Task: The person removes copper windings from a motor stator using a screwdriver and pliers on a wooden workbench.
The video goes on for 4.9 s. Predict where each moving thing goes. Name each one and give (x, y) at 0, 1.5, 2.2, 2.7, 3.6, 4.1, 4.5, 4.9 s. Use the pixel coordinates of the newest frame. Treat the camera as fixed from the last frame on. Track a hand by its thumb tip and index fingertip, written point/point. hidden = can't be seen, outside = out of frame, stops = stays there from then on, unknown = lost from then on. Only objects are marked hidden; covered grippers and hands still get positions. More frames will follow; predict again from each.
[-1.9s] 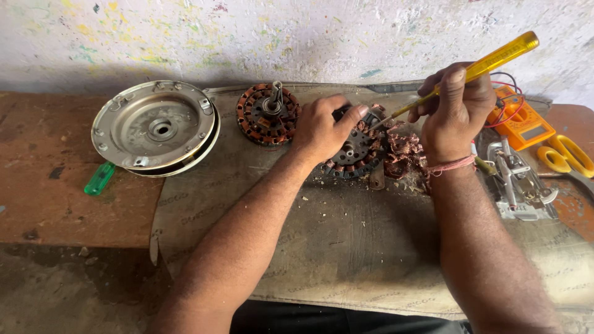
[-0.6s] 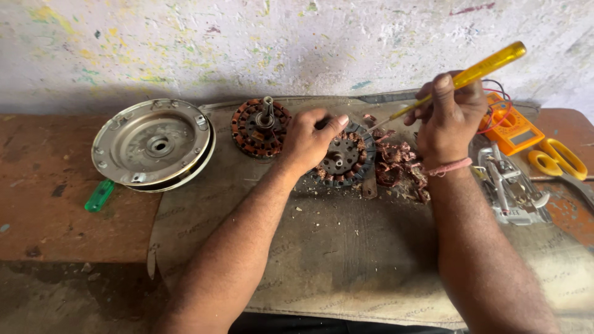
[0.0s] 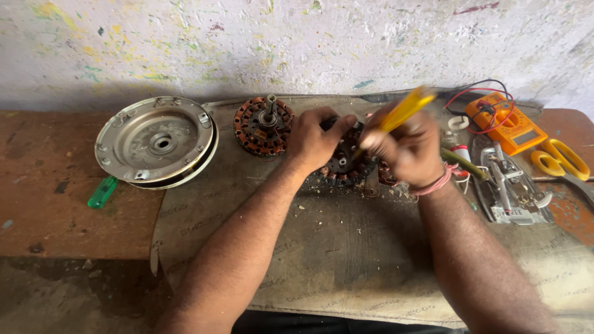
dark round motor stator with shaft: (343, 155) (339, 154) (339, 155) (337, 152) (340, 152) (338, 154) (344, 156) (359, 174)
yellow-handled screwdriver: (388, 123) (444, 100) (409, 110) (448, 96) (412, 105) (380, 152) stops
left hand: (351, 120)/(340, 131) (344, 120)/(340, 125) (343, 118)/(336, 121) (342, 118)/(337, 125) (337, 121)/(338, 124) (331, 118)/(326, 134) (327, 118)/(338, 140) (354, 126)/(342, 129)
right hand: (373, 131)/(380, 131) (450, 83)/(437, 93) (400, 99)/(395, 110) (450, 83)/(439, 96) (394, 110)/(412, 107) (395, 106)/(412, 104) (368, 130)/(360, 123) (391, 164)/(381, 157)

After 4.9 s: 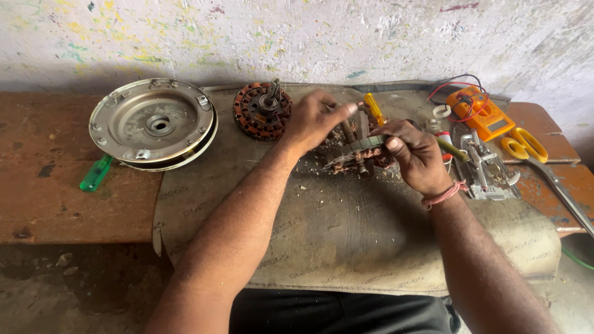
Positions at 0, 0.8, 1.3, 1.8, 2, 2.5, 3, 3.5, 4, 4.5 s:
dark round motor stator with shaft: (357, 153) (343, 142) (338, 140) (340, 139) stops
green-handled pliers: (444, 146) (429, 145) (433, 140) (480, 155) (471, 160) (405, 133) (394, 124) (389, 124) (392, 137) (395, 138)
left hand: (350, 110)/(336, 114) (356, 122)/(337, 123) (352, 119)/(339, 112) (350, 121)/(344, 110) (349, 124)/(343, 108) (350, 124)/(345, 116) (350, 125)/(347, 113) (350, 123)/(347, 112) stops
right hand: (388, 143)/(378, 137) (420, 170)/(439, 157) (463, 144)/(460, 129) (499, 178)/(483, 178) (489, 198)/(470, 184) (439, 139)/(420, 130) (423, 149)/(393, 128) (418, 137)/(393, 115) (416, 151)/(412, 140) (402, 157)/(407, 155)

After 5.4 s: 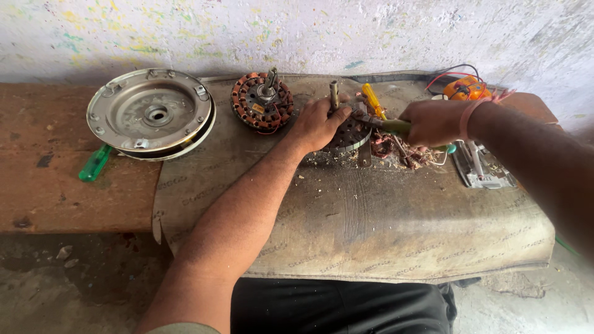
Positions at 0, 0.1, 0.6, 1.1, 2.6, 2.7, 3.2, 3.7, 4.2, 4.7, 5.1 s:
green-handled pliers: (394, 127) (397, 130) (439, 109) (416, 122) (397, 129) (399, 128) (395, 119) (389, 124) (396, 131) (437, 123) (463, 113)
left hand: (349, 110)/(348, 99) (350, 110)/(348, 99) (353, 111)/(334, 116) (353, 117)/(331, 126) (350, 111)/(343, 115) (350, 111)/(346, 109) (350, 112)/(346, 111) (356, 97)/(335, 119) (357, 102)/(338, 117) (359, 105)/(336, 105) (356, 110)/(329, 119)
right hand: (414, 138)/(412, 142) (408, 143)/(405, 149) (466, 114)/(461, 108) (437, 132)/(431, 124) (419, 139)/(414, 140) (414, 134)/(413, 139) (401, 132)/(406, 122) (406, 144)/(403, 139) (406, 144)/(399, 149) (453, 131)/(454, 131) (481, 126)/(484, 120)

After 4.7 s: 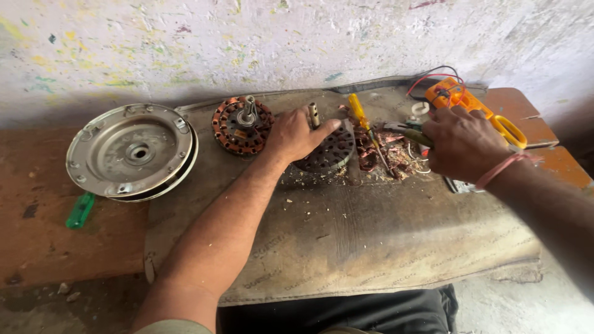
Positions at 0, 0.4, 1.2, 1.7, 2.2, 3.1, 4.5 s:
dark round motor stator with shaft: (323, 147) (325, 145) (317, 134) (321, 145) stops
green-handled pliers: (418, 134) (443, 121) (428, 142) (416, 134) (391, 137) (371, 136) (361, 145)
left hand: (339, 123)/(317, 123) (337, 127)/(311, 138) (317, 104)/(320, 125) (332, 117)/(321, 124) (325, 123)/(316, 124) (328, 120)/(320, 122) (328, 121)/(318, 128)
right hand: (434, 142)/(435, 141) (461, 133)/(464, 126) (439, 154)/(447, 154) (405, 162)/(426, 129) (396, 167)/(393, 161) (386, 141)/(381, 127) (382, 157)/(387, 145)

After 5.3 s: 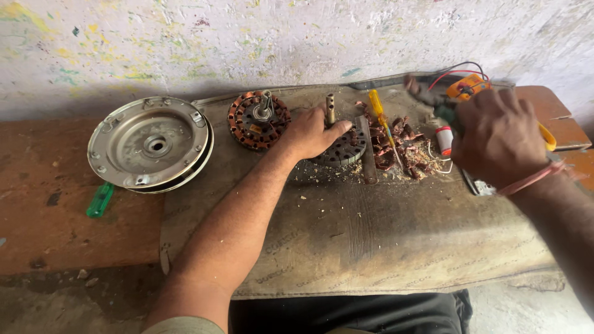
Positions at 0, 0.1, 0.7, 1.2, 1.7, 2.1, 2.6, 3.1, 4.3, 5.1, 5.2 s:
green-handled pliers: (444, 109) (438, 130) (427, 148) (428, 147) (417, 148) (396, 136) (386, 137) (390, 144) (442, 121) (433, 144) (440, 138)
left hand: (349, 125)/(330, 121) (348, 126)/(330, 122) (350, 125)/(330, 128) (330, 107)/(329, 120) (346, 119)/(329, 128) (348, 123)/(329, 131) (349, 122)/(331, 123) (348, 120)/(331, 130) (346, 120)/(327, 131) (332, 108)/(326, 121) (336, 105)/(339, 125)
right hand: (462, 116)/(468, 121) (471, 144)/(467, 139) (411, 160)/(429, 147) (412, 157)/(428, 145) (417, 164)/(422, 147) (420, 142)/(409, 132) (408, 148)/(397, 134) (409, 153)/(410, 159) (439, 142)/(453, 128) (436, 160)/(445, 149) (441, 149)/(450, 143)

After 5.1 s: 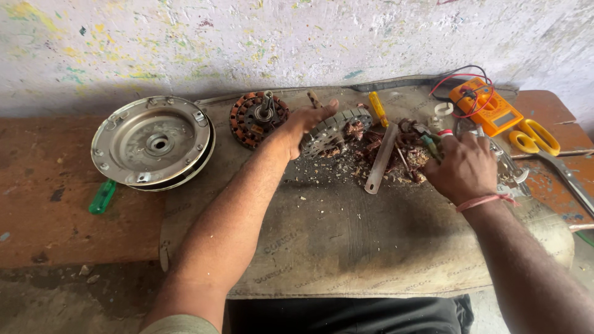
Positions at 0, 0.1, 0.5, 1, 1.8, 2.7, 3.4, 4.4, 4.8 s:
dark round motor stator with shaft: (335, 131) (335, 132) (336, 126) (336, 124) (339, 134) (332, 143) (333, 142) (333, 140) (329, 139)
green-handled pliers: (432, 145) (440, 139) (433, 133) (405, 144) (411, 159) (421, 144) (385, 138) (425, 133) (437, 141)
left hand: (331, 107)/(326, 121) (335, 105)/(339, 126) (332, 99)/(338, 115) (328, 95)/(330, 117) (344, 112)/(334, 123) (346, 119)/(337, 123) (343, 121)/(333, 121) (346, 120)/(332, 124) (343, 167)/(326, 150)
right hand: (436, 161)/(445, 150) (440, 149)/(450, 144) (438, 163)/(446, 149) (390, 143)/(402, 135) (412, 158)/(427, 144) (414, 165)/(424, 160) (406, 144)/(401, 131) (433, 153)/(437, 158) (443, 164)/(454, 155)

